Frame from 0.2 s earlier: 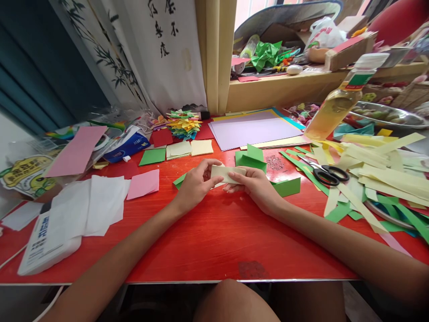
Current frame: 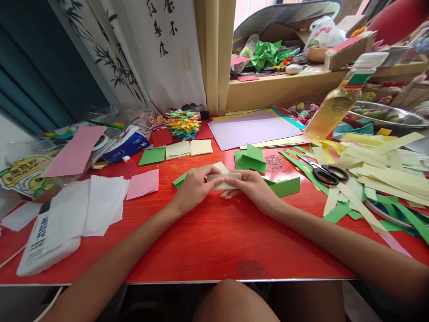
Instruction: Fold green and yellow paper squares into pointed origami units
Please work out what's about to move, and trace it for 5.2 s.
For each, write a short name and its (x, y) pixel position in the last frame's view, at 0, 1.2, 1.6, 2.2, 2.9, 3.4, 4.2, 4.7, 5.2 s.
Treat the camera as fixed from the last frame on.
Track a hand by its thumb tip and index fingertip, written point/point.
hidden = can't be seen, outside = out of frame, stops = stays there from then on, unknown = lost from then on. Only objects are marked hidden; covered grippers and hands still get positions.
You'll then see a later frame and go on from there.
pale yellow paper square: (223, 178) (224, 189) (216, 193) (208, 206) stops
pale yellow paper square: (220, 167) (220, 167) (220, 167) (220, 167) (221, 161) (220, 173) (229, 176) (230, 173) (221, 176)
left hand: (224, 178)/(222, 178) (218, 172)/(216, 178) (218, 171)/(215, 176) (206, 170)/(204, 164) (209, 161)/(210, 166) (212, 167)/(215, 163) (221, 189)/(233, 181) (226, 194)/(236, 186) (212, 174)/(223, 164)
right hand: (227, 178)/(222, 184) (230, 176)/(226, 182) (223, 187)/(222, 196) (231, 177)/(229, 190) (233, 171)/(225, 166) (233, 171)/(227, 172) (236, 172)/(233, 168) (238, 166)/(233, 171) (234, 170)/(224, 169)

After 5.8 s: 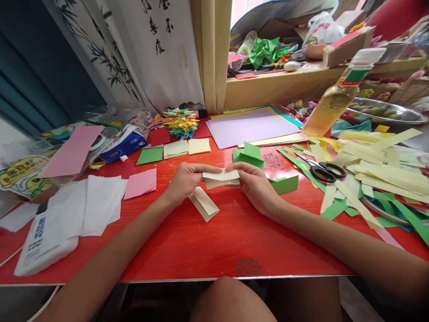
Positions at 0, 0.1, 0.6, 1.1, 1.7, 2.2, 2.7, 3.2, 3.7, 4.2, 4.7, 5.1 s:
pale yellow paper square: (221, 179) (222, 179) (222, 179) (224, 180) (231, 181) (233, 182) (233, 183) (234, 183) (227, 186) (223, 196) (222, 184) (223, 183)
left hand: (207, 175)/(221, 172) (206, 176)/(222, 172) (208, 175)/(224, 176) (211, 181)/(227, 183) (222, 192)/(236, 185) (226, 196)/(240, 185) unknown
right hand: (235, 173)/(231, 172) (236, 174)/(233, 173) (230, 169)/(223, 162) (233, 168)/(224, 161) (241, 158)/(224, 163) (243, 155)/(225, 163) (242, 156)/(224, 166) (239, 158)/(226, 166) (233, 176)/(221, 159) (231, 192)/(220, 162) (228, 174)/(221, 156) (228, 171)/(217, 170)

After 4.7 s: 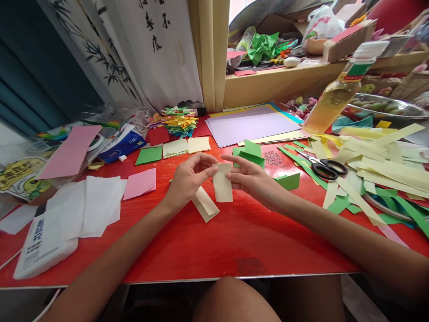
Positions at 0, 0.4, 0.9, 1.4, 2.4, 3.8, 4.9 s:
pale yellow paper square: (223, 182) (224, 182) (229, 186) (224, 184) (221, 167) (220, 172) (220, 174)
left hand: (220, 168)/(217, 165) (219, 167)/(218, 161) (222, 171)/(221, 174) (221, 171)/(218, 177) (215, 164)/(213, 166) (220, 171)/(218, 172) (222, 173)/(221, 173)
right hand: (228, 173)/(221, 155) (228, 170)/(217, 169) (230, 168)/(224, 179) (224, 181)/(221, 187) (234, 165)/(230, 172) (233, 166)/(230, 174) (235, 164)/(230, 167)

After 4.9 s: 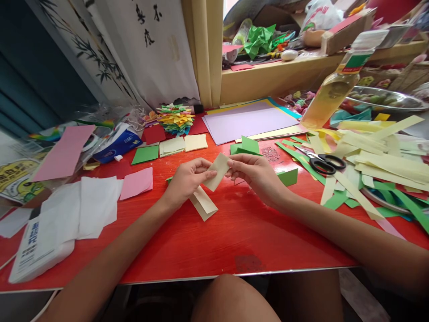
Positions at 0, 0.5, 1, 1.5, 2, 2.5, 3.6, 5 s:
pale yellow paper square: (217, 172) (212, 181) (219, 177) (220, 176) (221, 177) (221, 178) (207, 181) (217, 194)
left hand: (219, 171)/(218, 171) (216, 166)/(215, 170) (215, 167)/(218, 157) (214, 165)/(217, 156) (214, 165)/(217, 158) (214, 165)/(217, 160) (208, 160)/(208, 166) (218, 172)/(216, 179)
right hand: (231, 161)/(226, 165) (225, 169)/(221, 174) (228, 164)/(217, 169) (229, 164)/(219, 172) (229, 163)/(219, 170) (229, 164)/(219, 171) (218, 184)/(219, 195) (217, 184)/(231, 194)

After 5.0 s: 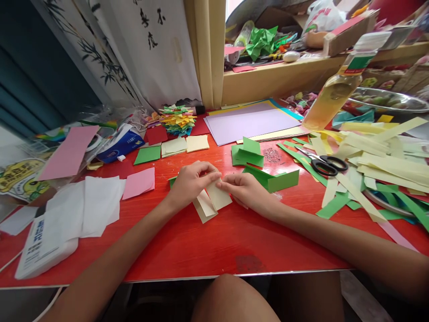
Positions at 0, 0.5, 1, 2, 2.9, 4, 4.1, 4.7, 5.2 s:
pale yellow paper square: (219, 194) (190, 162) (205, 174) (205, 174) (197, 159) (201, 158) stops
folded green paper: (257, 175) (257, 175) (257, 175) (257, 175) (257, 175) (257, 175) (257, 175) (243, 194) (242, 168)
folded green paper: (250, 157) (250, 157) (250, 157) (232, 172) (222, 165) (226, 162) stops
folded green paper: (251, 145) (251, 145) (251, 145) (251, 171) (236, 156) stops
folded green paper: (236, 156) (236, 156) (236, 156) (223, 178) (216, 158) stops
left hand: (220, 173)/(218, 179) (183, 143)/(187, 149) (188, 147)/(193, 149) (200, 171)/(205, 167) (194, 159)/(200, 159) (197, 161)/(202, 160) (196, 161)/(202, 160) (199, 163)/(204, 163) (199, 163)/(205, 164)
right hand: (218, 184)/(232, 195) (218, 194)/(220, 210) (251, 144)/(252, 125) (260, 177)/(242, 151) (240, 169)/(244, 174) (236, 168)/(231, 169) (238, 166)/(234, 166) (245, 186)/(250, 189) (246, 163)/(251, 170)

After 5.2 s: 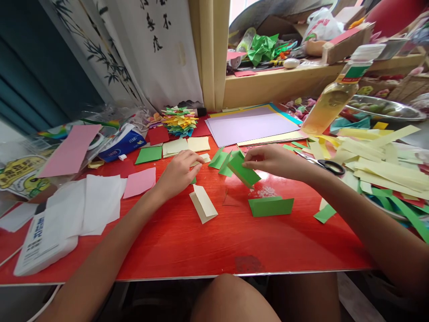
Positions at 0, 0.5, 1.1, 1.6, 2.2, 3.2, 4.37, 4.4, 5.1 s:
pale yellow paper square: (205, 158) (205, 158) (205, 158) (205, 158) (205, 158) (192, 158) stops
folded green paper: (237, 153) (237, 153) (237, 153) (237, 153) (246, 153) (250, 137) (241, 145) (240, 145) (214, 162)
left hand: (200, 164)/(206, 165) (201, 164)/(206, 165) (201, 164)/(206, 166) (201, 165)/(206, 166) (202, 165)/(206, 167) (212, 176)/(217, 170) (210, 172)/(215, 169) (210, 171)/(214, 169) (218, 167)/(215, 175)
right hand: (247, 165)/(251, 171) (247, 169)/(250, 176) (244, 167)/(255, 177) (246, 157)/(252, 164) (255, 149)/(254, 154) (253, 151)/(248, 151) (246, 155)/(243, 157) (246, 154)/(244, 156) (233, 170)/(238, 171)

